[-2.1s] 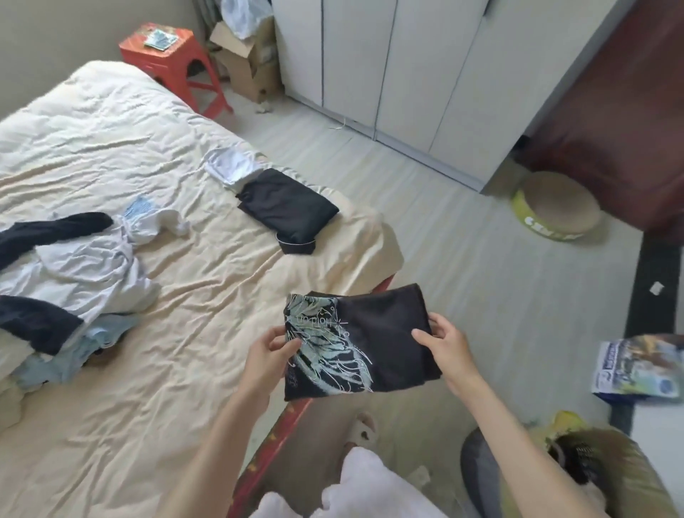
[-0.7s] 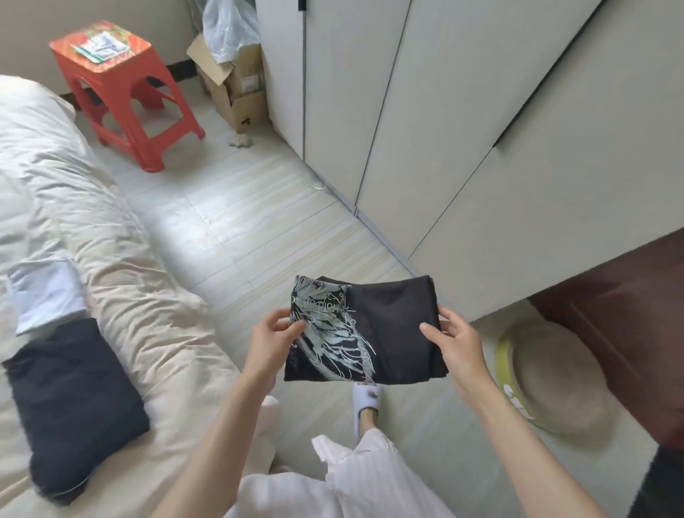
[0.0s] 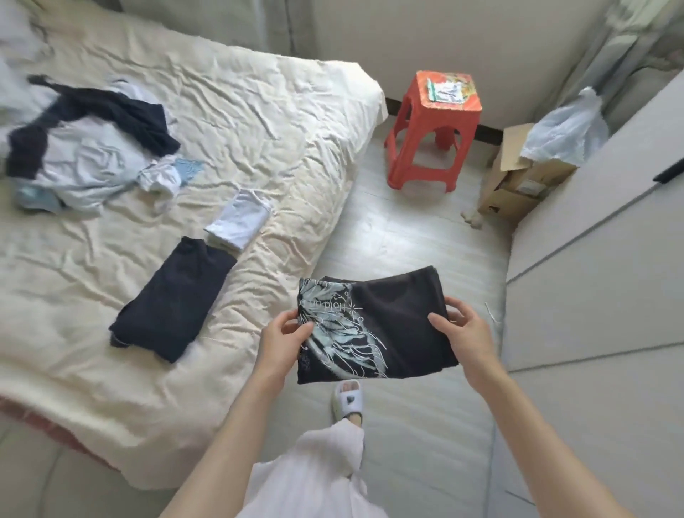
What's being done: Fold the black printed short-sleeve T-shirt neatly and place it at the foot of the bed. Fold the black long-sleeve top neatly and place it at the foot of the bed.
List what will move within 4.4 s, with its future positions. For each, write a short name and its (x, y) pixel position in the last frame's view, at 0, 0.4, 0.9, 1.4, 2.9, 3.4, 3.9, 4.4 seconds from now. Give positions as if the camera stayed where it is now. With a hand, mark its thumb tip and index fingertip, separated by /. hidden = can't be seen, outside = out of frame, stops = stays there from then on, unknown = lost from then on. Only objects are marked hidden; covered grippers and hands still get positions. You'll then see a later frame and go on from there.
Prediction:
black printed short-sleeve T-shirt: (374, 326) (341, 231) (305, 180) (229, 188) (228, 213) stops
left hand: (312, 324)/(308, 314) (290, 254)/(285, 248) (278, 211)/(271, 213) (203, 214)/(196, 215) (221, 225)/(193, 229) (155, 348)/(113, 378) outside outside
right hand: (430, 314)/(436, 299) (379, 201)/(374, 187) (319, 144)/(308, 135) (245, 158)/(237, 151) (214, 186)/(196, 185) (153, 297)/(101, 299) outside outside

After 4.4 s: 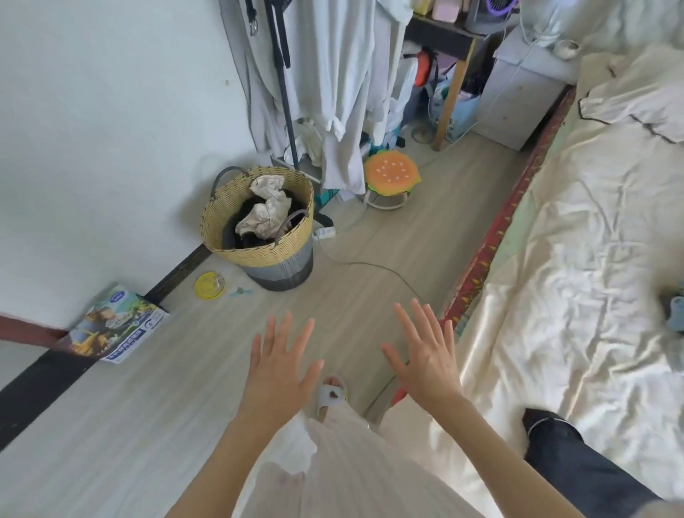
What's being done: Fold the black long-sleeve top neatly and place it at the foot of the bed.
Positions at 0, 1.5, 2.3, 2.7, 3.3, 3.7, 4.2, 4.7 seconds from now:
left hand: (318, 353)/(305, 312) (537, 91)/(559, 80) (674, 97)/outside (661, 185)/outside (624, 230)/(640, 238) outside (633, 197)/(642, 196) (680, 227)/(680, 236)
right hand: (383, 341)/(397, 301) (573, 100)/(610, 99) outside outside outside outside outside (671, 251)/(663, 247)

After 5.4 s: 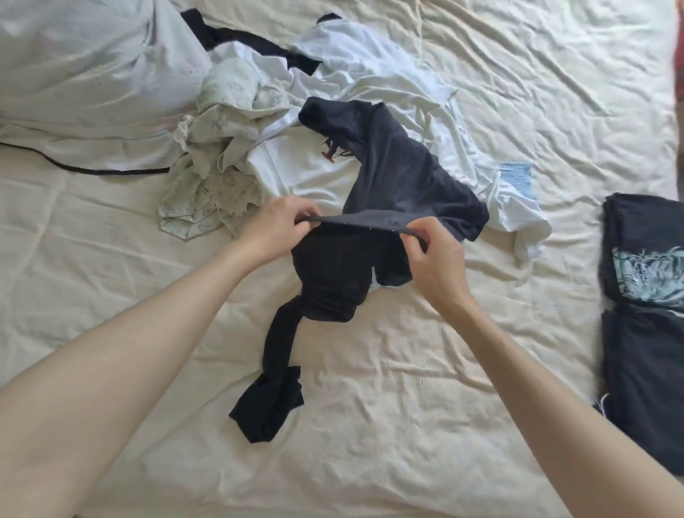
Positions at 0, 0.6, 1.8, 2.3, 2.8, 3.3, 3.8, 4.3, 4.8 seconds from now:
black long-sleeve top: (379, 219) outside hidden hidden hidden hidden hidden hidden outside

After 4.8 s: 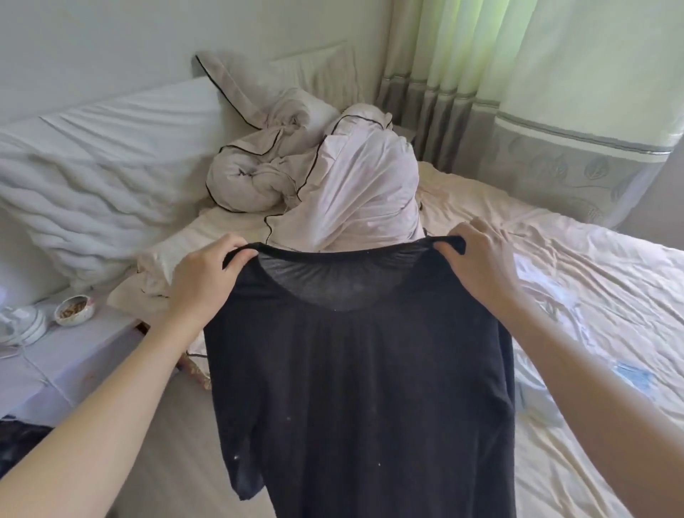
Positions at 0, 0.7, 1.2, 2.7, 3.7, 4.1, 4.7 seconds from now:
black long-sleeve top: (363, 395) (341, 364) (340, 366) (324, 364) (323, 366) (336, 382) (331, 392)
left hand: (252, 251)/(244, 248) (299, 283)/(293, 285) (300, 288)/(292, 291) (229, 334)/(231, 339) (223, 339)/(223, 330) (289, 425)/(280, 428) (241, 451)/(239, 455)
right hand: (440, 241)/(452, 241) (375, 286)/(377, 290) (369, 288)/(373, 289) (285, 374)/(296, 351) (302, 387)/(311, 369) (390, 432)/(401, 421) (404, 462)/(414, 480)

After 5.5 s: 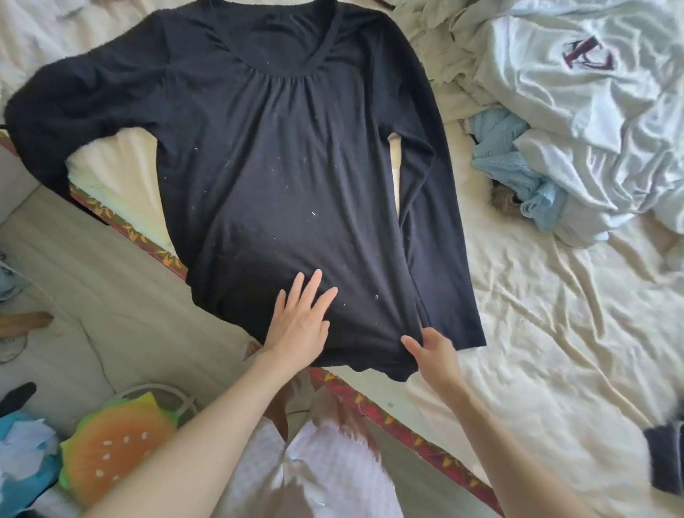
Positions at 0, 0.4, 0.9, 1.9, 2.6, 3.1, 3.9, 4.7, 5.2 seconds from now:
black long-sleeve top: (294, 192) (295, 189) (325, 180) (300, 185) (298, 173) (304, 170) (297, 169) (282, 177) (282, 182)
left hand: (324, 315)/(330, 283) (340, 313)/(347, 289) (439, 203)/(435, 212) (277, 169)/(274, 162) (371, 27)/(363, 34) (369, 47)/(364, 47) (279, 228)/(268, 234) (227, 251)/(242, 248) (224, 272)/(229, 259)
right hand: (405, 336)/(412, 348) (464, 288)/(477, 284) (517, 237)/(513, 229) (381, 190)/(378, 190) (396, 120)/(387, 118) (387, 127)/(385, 141) (315, 238)/(331, 250) (269, 269)/(280, 279) (252, 299)/(253, 303)

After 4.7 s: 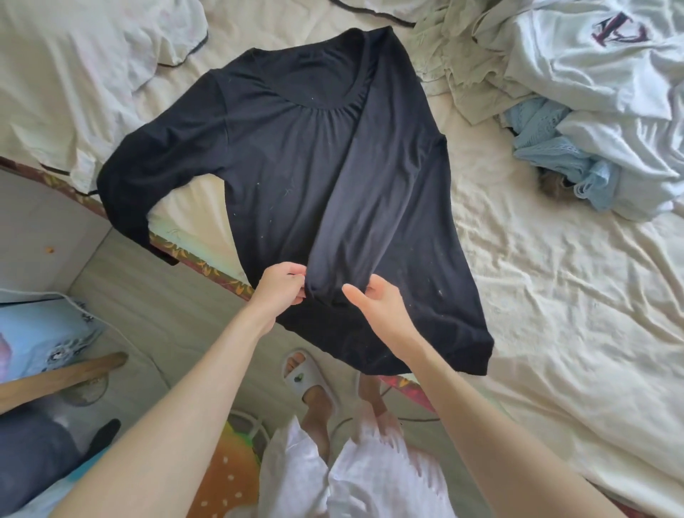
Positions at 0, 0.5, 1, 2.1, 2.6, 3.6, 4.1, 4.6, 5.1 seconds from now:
black long-sleeve top: (337, 198) (337, 203) (339, 209) (329, 195) (335, 200) (355, 202) (350, 206) stops
left hand: (297, 273)/(309, 268) (296, 293)/(296, 281) (267, 330)/(268, 313) (101, 186)/(97, 190) (245, 149)/(246, 140) (396, 243)/(391, 230) (388, 278)/(364, 262) (420, 297)/(428, 284) (390, 253)/(385, 254)
right hand: (343, 284)/(350, 293) (329, 315)/(329, 318) (342, 328)/(355, 317) (266, 241)/(264, 200) (323, 249)/(327, 212) (432, 302)/(431, 271) (448, 271)/(437, 275) (475, 286)/(470, 297) (487, 303)/(486, 311)

